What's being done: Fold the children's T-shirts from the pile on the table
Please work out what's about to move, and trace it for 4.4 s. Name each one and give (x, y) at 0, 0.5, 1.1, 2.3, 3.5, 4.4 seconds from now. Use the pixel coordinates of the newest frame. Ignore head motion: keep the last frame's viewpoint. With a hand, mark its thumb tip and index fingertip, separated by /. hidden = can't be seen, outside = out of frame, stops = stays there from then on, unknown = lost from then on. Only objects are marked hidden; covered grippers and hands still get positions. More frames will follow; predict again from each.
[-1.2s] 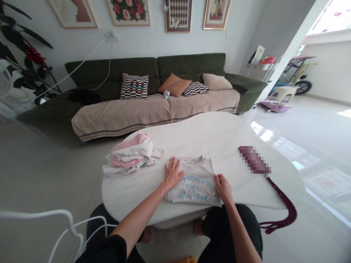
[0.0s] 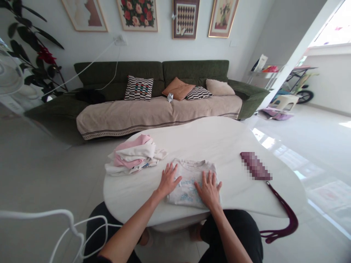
light grey T-shirt with blue lettering: (193, 183) (195, 179) (209, 153) (216, 145) stops
white number 7 T-shirt with navy trim: (140, 153) (140, 153) (140, 153) (140, 153) (141, 152) (150, 160)
left hand: (181, 179)/(177, 166) (162, 198)/(161, 186) (161, 197)/(161, 186) (160, 198)/(160, 185) (143, 149)/(144, 149) (162, 180)/(160, 173)
right hand: (197, 183)/(204, 172) (174, 193)/(187, 181) (195, 171)/(201, 161) (212, 158)/(218, 154) (189, 196)/(193, 184) unknown

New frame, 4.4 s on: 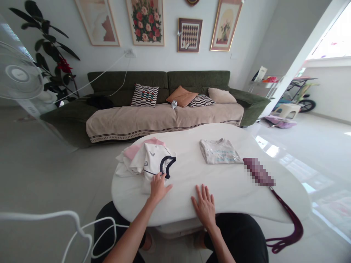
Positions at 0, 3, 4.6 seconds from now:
white number 7 T-shirt with navy trim: (156, 162) (190, 184) (208, 215)

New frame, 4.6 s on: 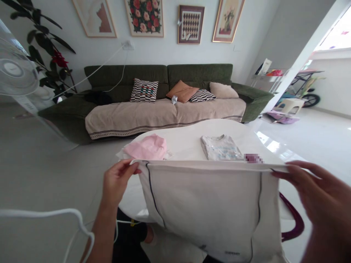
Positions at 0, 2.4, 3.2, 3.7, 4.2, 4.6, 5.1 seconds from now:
white number 7 T-shirt with navy trim: (211, 216) (194, 180) (201, 181) stops
right hand: (291, 171)/(290, 164) (164, 218)/(160, 205) (185, 206)/(184, 209) (188, 219)/(188, 229) (179, 213)/(174, 199) (187, 198)/(184, 197) (187, 196)/(186, 198)

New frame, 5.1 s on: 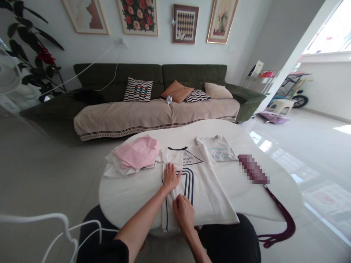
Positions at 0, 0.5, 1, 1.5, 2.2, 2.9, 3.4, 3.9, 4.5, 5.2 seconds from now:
white number 7 T-shirt with navy trim: (193, 186) (193, 186) (194, 184) (194, 182) (185, 184) (182, 185) (184, 183) (184, 182) (183, 183) (182, 185)

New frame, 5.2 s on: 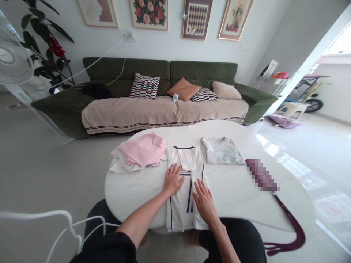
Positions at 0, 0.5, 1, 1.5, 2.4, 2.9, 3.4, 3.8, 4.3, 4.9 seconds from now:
white number 7 T-shirt with navy trim: (188, 186) (189, 188) (191, 196) (191, 222) (186, 192) (187, 192) (195, 173) (190, 185) (184, 188) (184, 189)
left hand: (184, 176)/(182, 166) (173, 232)/(179, 212) (165, 245)/(180, 235) (175, 226)/(179, 228) (170, 171)/(168, 169) (171, 172)/(169, 169) (167, 179)/(171, 178) (181, 189)/(182, 180) (186, 175)/(186, 173) (169, 201)/(170, 190)
right hand: (194, 193)/(194, 182) (218, 222)/(219, 222) (222, 235)/(218, 230) (229, 237)/(222, 224) (201, 171)/(201, 170) (201, 167)/(202, 167) (220, 201)/(216, 200) (209, 183)/(204, 178) (192, 212)/(193, 203) (208, 187)/(207, 186)

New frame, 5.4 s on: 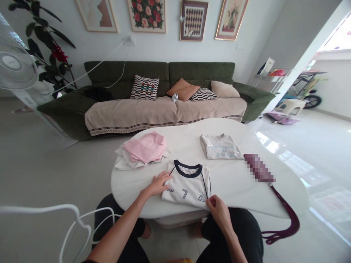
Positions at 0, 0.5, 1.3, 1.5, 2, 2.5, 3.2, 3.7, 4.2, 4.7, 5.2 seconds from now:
left hand: (168, 186)/(174, 178) (165, 187)/(166, 186) (166, 190)/(166, 188) (166, 194)/(164, 189) (167, 195)/(164, 189) (166, 196)/(164, 190) (171, 162)/(171, 163) (171, 165)/(170, 165) (170, 186)/(167, 186) (174, 188)/(172, 191) (176, 184)/(177, 178)
right hand: (209, 199)/(210, 203) (206, 190)/(209, 196) (207, 192)/(211, 199) (205, 196)/(211, 201) (206, 199)/(214, 206) (207, 199)/(214, 206) (208, 170)/(209, 171) (208, 170)/(210, 169) (207, 191)/(210, 195) (211, 194)/(213, 191) (215, 189)/(213, 188)

